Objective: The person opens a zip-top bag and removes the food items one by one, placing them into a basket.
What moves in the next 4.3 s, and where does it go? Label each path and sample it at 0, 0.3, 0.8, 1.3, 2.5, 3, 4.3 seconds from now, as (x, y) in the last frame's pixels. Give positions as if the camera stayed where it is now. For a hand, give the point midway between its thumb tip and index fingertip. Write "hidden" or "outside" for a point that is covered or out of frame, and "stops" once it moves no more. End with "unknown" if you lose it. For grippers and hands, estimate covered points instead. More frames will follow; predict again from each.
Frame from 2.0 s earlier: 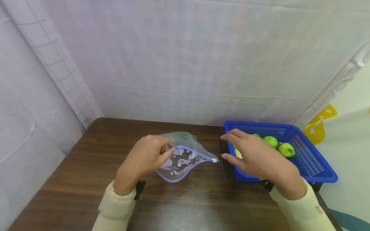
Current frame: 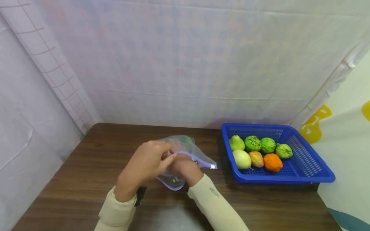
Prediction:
right hand: (163, 159) (166, 159) (166, 152) (166, 153) (167, 164) (166, 167) (169, 174)

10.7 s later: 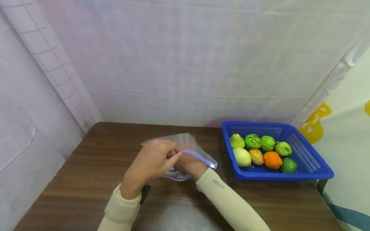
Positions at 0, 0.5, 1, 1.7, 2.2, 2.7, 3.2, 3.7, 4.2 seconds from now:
clear zip-top bag with purple rim: (184, 152) (185, 154) (186, 153) (188, 156) (186, 154) (187, 156) (187, 158) stops
oval dark green fruit: hidden hidden hidden hidden (178, 171) (179, 185) (186, 194) (214, 161) (234, 136)
right hand: (173, 154) (177, 149) (180, 147) (179, 164) (178, 170) (175, 188) (178, 200) (210, 164) (229, 139)

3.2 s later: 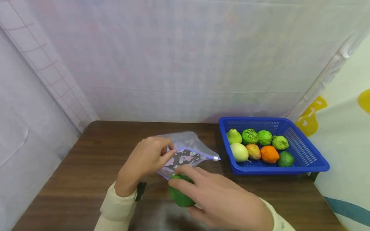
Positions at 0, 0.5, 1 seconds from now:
oval dark green fruit: (183, 191) (210, 156) (231, 131)
right hand: (175, 197) (207, 160) (226, 134)

